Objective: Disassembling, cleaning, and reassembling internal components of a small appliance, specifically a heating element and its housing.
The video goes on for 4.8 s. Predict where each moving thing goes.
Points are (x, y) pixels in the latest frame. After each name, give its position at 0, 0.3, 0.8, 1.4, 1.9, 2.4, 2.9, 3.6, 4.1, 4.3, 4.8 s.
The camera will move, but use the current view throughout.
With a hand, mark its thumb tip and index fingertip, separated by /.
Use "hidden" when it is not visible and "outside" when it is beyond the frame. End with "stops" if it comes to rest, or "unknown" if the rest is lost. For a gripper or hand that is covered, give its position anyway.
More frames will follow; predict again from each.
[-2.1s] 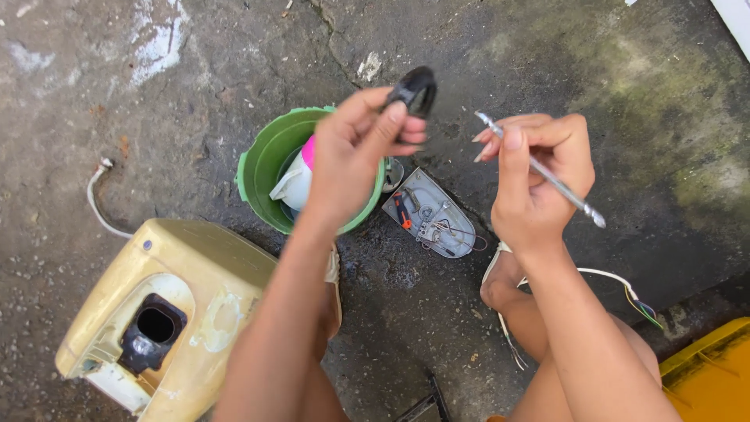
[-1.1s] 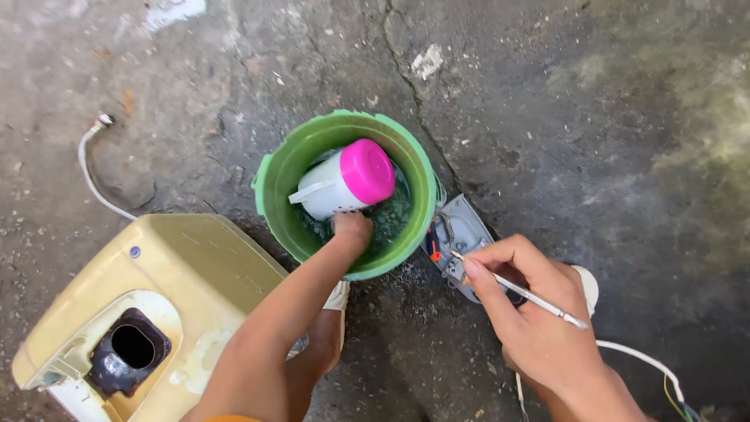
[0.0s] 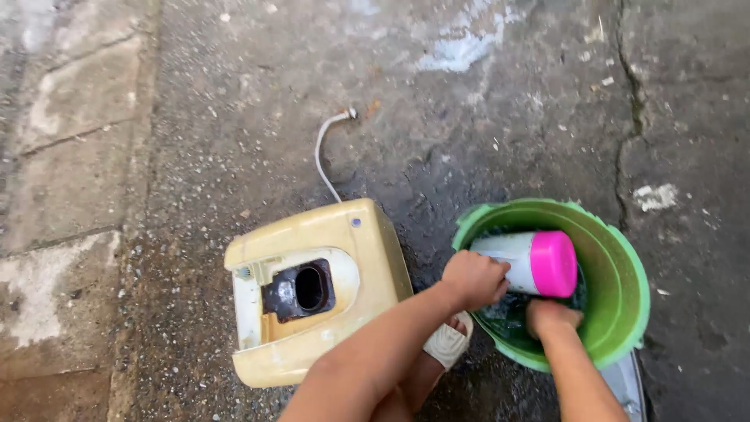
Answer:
black rubber gasket ring: hidden hidden (598, 235) outside outside outside outside outside outside outside outside
metal screwdriver shaft: (568, 318) (623, 326) (745, 344) outside outside outside outside outside outside outside outside
white and pink plastic jug: (526, 264) (586, 273) (583, 315) stops
left hand: (501, 283)/(493, 277) (549, 283)/(538, 276) (587, 254)/(607, 233) outside outside outside outside outside outside outside outside
right hand: (536, 319)/(541, 316) (569, 322)/(571, 323) (749, 364)/(732, 339) outside outside outside outside outside outside outside outside

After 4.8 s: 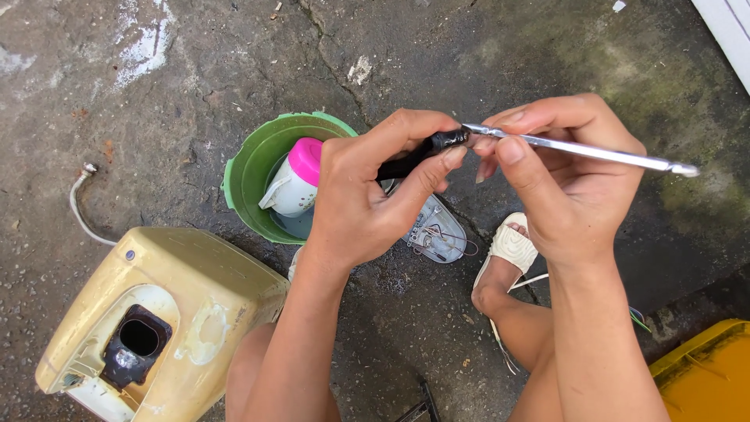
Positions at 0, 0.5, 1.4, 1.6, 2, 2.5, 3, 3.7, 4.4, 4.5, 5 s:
black rubber gasket ring: (422, 154) (421, 149) (416, 148) (424, 148) (421, 143) (426, 140) (430, 137) (425, 141) (418, 142) (418, 138) (437, 145)
metal screwdriver shaft: (580, 149) (589, 150) (582, 163) (566, 168) (569, 160) (558, 163) (569, 167) (573, 142) (557, 132) stops
left hand: (453, 161)/(453, 134) (452, 156)/(452, 134) (441, 155)/(448, 119) (439, 155)/(448, 117) (439, 150)/(452, 112) (442, 145)/(449, 108) (437, 144)/(449, 106) (438, 155)/(456, 117) (437, 149)/(450, 117) (439, 146)/(455, 120) (455, 155)/(466, 131)
right hand: (499, 148)/(522, 125) (498, 147)/(524, 134) (491, 151)/(518, 142) (486, 147)/(511, 139) (497, 151)/(517, 139) (489, 144)/(516, 139) (490, 148)/(520, 139) (498, 143)/(515, 137) (489, 135)/(498, 129) (489, 134)/(500, 126) (478, 134)/(490, 124)

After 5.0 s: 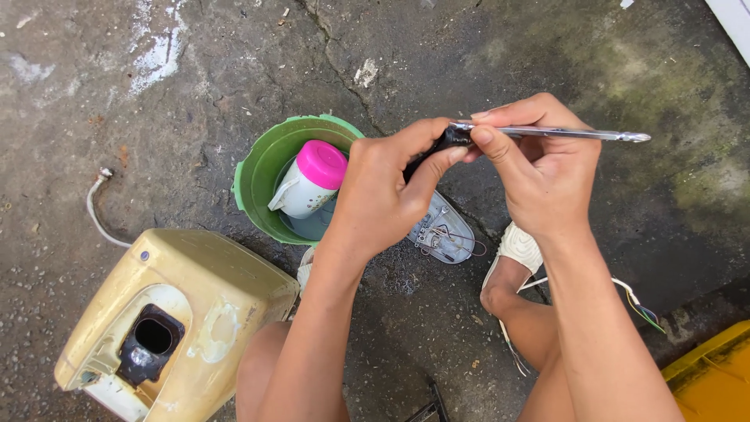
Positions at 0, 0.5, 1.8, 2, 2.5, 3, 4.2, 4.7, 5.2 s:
black rubber gasket ring: (436, 147) (422, 141) (425, 142) (429, 142) (447, 143) (440, 135) (425, 131) (433, 132) (436, 131)
metal screwdriver shaft: (551, 131) (563, 128) (546, 134) (545, 131) (538, 131) (550, 128) (555, 148) (542, 158) (536, 162)
left hand: (454, 156)/(465, 133) (447, 150)/(456, 120) (430, 153)/(443, 116) (426, 158)/(438, 118) (442, 160)/(455, 106) (459, 166)/(451, 108) (445, 142)/(447, 125) (443, 141)/(454, 124) (441, 134)/(448, 117)
right hand: (476, 135)/(489, 126) (491, 134)/(501, 127) (471, 142)/(486, 134) (477, 141)/(487, 135) (467, 139)/(480, 131) (489, 133)/(497, 124) (473, 140)/(493, 130) (461, 144)/(476, 135) (460, 138)/(472, 132)

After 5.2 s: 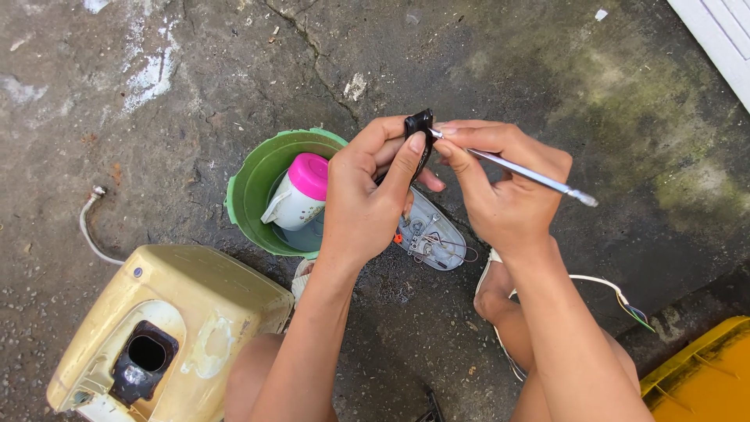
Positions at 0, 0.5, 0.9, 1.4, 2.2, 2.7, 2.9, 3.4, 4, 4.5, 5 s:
black rubber gasket ring: (417, 141) (426, 165) (427, 181) (423, 194) (411, 195) (409, 189) (405, 186) (411, 186) (413, 187) (417, 188) (404, 181)
metal screwdriver shaft: (513, 168) (517, 180) (508, 186) (504, 204) (496, 213) (491, 195) (494, 191) (500, 192) (505, 186) (511, 182) (496, 187)
left hand: (422, 144)/(429, 128) (426, 163)/(440, 155) (425, 179)/(440, 172) (423, 198)/(439, 192) (409, 194)/(423, 182) (405, 194)/(421, 180) (405, 187)/(421, 176) (408, 186)/(425, 175) (409, 189)/(426, 177) (412, 189)/(430, 176) (399, 185)/(418, 170)
right hand: (441, 147)/(451, 140) (452, 156)/(456, 155) (446, 175)/(449, 173) (446, 193)/(450, 193) (437, 192)/(445, 191) (420, 180)/(429, 180) (424, 175)/(432, 178) (430, 174)/(437, 176) (438, 164)/(445, 168) (446, 159)/(449, 166) (424, 172)/(434, 176)

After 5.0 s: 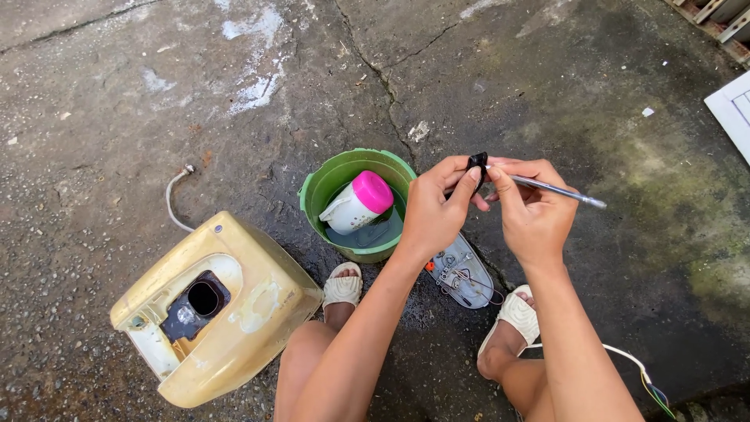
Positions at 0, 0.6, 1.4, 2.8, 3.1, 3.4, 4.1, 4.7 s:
black rubber gasket ring: (476, 170) (477, 170) (475, 166) (474, 162) (447, 173) (441, 182) (469, 185) (505, 201)
metal screwdriver shaft: (545, 186) (538, 191) (543, 185) (543, 176) (582, 178) (570, 182) (553, 214) (584, 197)
left hand: (472, 171)/(487, 165) (472, 168)/(487, 155) (467, 168)/(478, 144) (470, 166)/(472, 145) (441, 159)/(449, 147) (439, 153)/(454, 136) (448, 153)/(458, 154) (475, 214)/(499, 178)
right hand: (492, 167)/(498, 172) (485, 169)/(493, 172) (492, 165)/(497, 170) (496, 151)/(500, 159) (539, 157)/(544, 165) (543, 150)/(518, 151) (499, 181)/(500, 171) (544, 166)/(531, 163)

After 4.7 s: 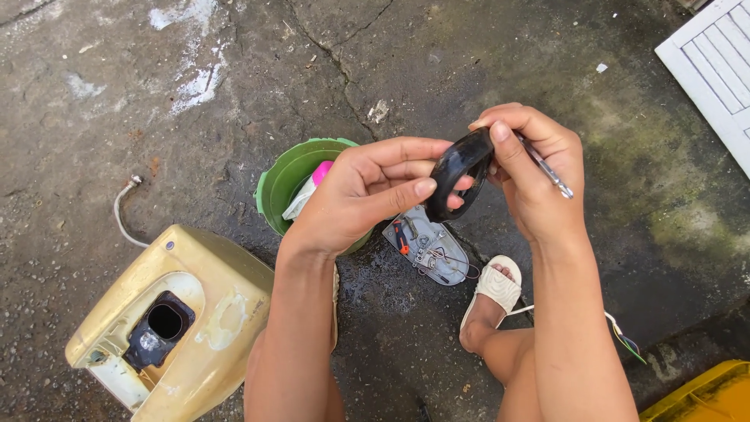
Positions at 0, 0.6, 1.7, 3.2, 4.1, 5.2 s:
black rubber gasket ring: (458, 175) (436, 147) (411, 160) (412, 160) (408, 148) (368, 180)
metal screwdriver shaft: (539, 162) (497, 177) (507, 178) (504, 176) (508, 166) (531, 210)
left hand: (426, 193)/(449, 151) (425, 159)/(433, 138) (412, 137)/(425, 121) (412, 142)/(419, 125) (418, 143)/(419, 127) (381, 197)/(363, 179)
right hand: (495, 132)/(482, 130) (432, 166)/(442, 118) (496, 135)/(473, 163) (515, 148)/(489, 160) (464, 134)/(454, 123) (502, 191)/(495, 180)

